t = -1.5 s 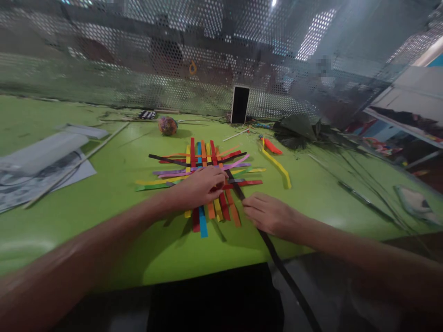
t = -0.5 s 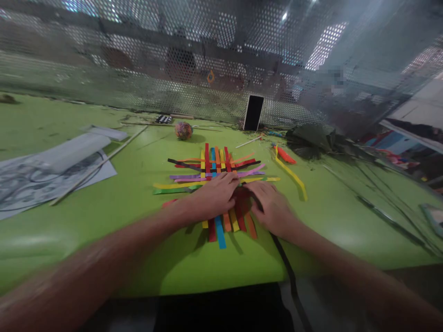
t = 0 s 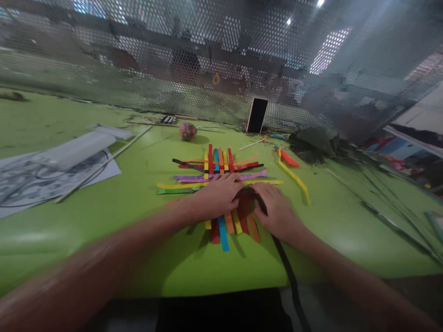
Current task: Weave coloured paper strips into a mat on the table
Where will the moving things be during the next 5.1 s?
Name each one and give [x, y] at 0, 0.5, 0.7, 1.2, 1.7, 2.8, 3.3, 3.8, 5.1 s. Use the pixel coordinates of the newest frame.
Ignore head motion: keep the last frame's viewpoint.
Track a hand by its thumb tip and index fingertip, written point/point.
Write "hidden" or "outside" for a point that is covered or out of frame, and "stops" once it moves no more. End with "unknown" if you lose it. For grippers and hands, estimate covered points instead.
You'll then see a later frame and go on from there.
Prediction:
long black paper strip: [280, 247] [295, 247] [296, 245] [303, 250] [277, 250] [278, 256] [279, 255] [282, 255] [287, 253]
right hand: [257, 203]/[248, 187] [260, 202]/[247, 186] [264, 200]/[248, 183] [261, 198]/[244, 184] [267, 216]/[258, 208] [263, 222]/[252, 217] [262, 224]/[250, 223] [268, 218]/[253, 207] [277, 219]/[255, 204]

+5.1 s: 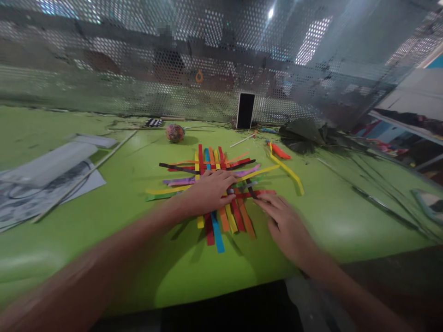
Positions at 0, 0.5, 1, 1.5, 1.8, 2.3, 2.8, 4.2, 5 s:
long black paper strip: [284, 245] [285, 244] [288, 236] [290, 239] [287, 249] [286, 255] [272, 250] [265, 237] [265, 235]
left hand: [234, 195]/[239, 184] [234, 194]/[240, 183] [234, 194]/[239, 181] [234, 194]/[239, 182] [234, 194]/[240, 183] [234, 195]/[239, 182] [235, 194]/[241, 184] [231, 181]/[234, 177] [230, 181]/[234, 175]
right hand: [272, 212]/[249, 200] [273, 212]/[251, 199] [273, 209]/[255, 195] [263, 206]/[250, 194] [260, 199]/[246, 192] [251, 211]/[241, 208] [248, 209]/[239, 209] [242, 188]/[239, 179] [239, 185]/[240, 179]

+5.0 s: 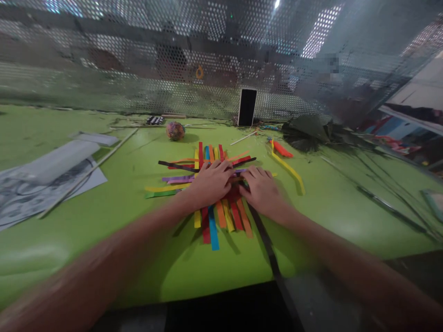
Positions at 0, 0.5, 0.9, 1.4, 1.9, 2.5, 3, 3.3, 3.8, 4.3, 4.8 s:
long black paper strip: [264, 234] [263, 233] [262, 234] [261, 233] [260, 238] [259, 240] [261, 240] [262, 241] [269, 241] [271, 244] [272, 245]
right hand: [239, 184]/[240, 178] [238, 185]/[237, 175] [238, 188]/[238, 174] [239, 188]/[240, 178] [238, 189]/[240, 179] [239, 187]/[239, 179] [236, 190]/[239, 177] [248, 210]/[245, 202] [258, 213]/[245, 203] [260, 209]/[243, 204] [261, 209]/[248, 210]

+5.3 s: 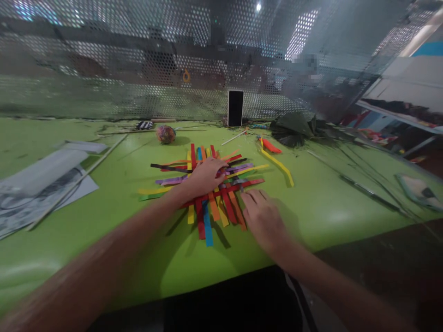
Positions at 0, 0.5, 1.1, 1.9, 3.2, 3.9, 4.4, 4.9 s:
long black paper strip: [266, 235] [265, 236] [275, 231] [275, 240] [277, 238] [278, 240] [277, 242] [264, 226]
right hand: [251, 202]/[236, 199] [247, 203]/[237, 198] [252, 194]/[247, 187] [251, 191]/[241, 186] [252, 190]/[239, 190] [252, 189]/[240, 189] [248, 190]/[239, 188] [246, 216]/[241, 200]

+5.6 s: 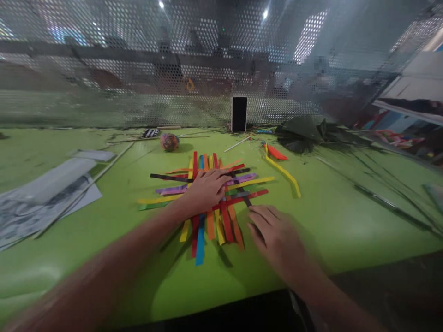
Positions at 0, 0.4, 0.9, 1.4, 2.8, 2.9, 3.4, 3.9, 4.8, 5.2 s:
long black paper strip: [264, 240] [263, 237] [261, 231] [259, 234] [257, 236] [257, 235] [258, 235] [257, 234] [250, 233] [250, 224]
left hand: [222, 186]/[232, 180] [222, 186]/[231, 180] [221, 190]/[230, 182] [220, 187]/[230, 178] [221, 185]/[229, 182] [219, 186]/[228, 182] [218, 188]/[227, 182] [220, 188]/[227, 181] [219, 182]/[226, 179] [211, 179]/[210, 174]
right hand: [254, 221]/[243, 219] [252, 221]/[243, 219] [252, 222]/[242, 218] [248, 229]/[244, 216] [256, 232]/[241, 217] [255, 231]/[240, 217] [259, 232]/[241, 217] [259, 231]/[241, 216] [243, 223]/[233, 211] [248, 230]/[242, 208]

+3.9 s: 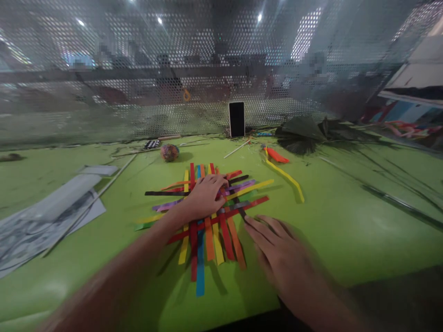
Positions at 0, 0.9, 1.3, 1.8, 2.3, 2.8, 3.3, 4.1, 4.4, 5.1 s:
long black paper strip: [259, 243] [252, 243] [251, 234] [247, 236] [252, 247] [245, 233] [243, 229] [243, 227] [242, 224] [241, 216]
left hand: [221, 196]/[228, 187] [218, 190]/[226, 186] [210, 187]/[210, 182] [212, 188]/[212, 185] [212, 188]/[214, 183] [224, 191]/[225, 183] [222, 190]/[220, 184] [202, 188]/[198, 183] [203, 191]/[197, 186] [210, 189]/[209, 183]
right hand: [261, 241]/[242, 225] [244, 232]/[234, 220] [249, 240]/[242, 216] [244, 234]/[236, 218] [248, 245]/[243, 218] [246, 234]/[238, 219] [243, 230]/[236, 218] [241, 230]/[232, 219] [242, 230]/[233, 219] [228, 172]/[220, 165]

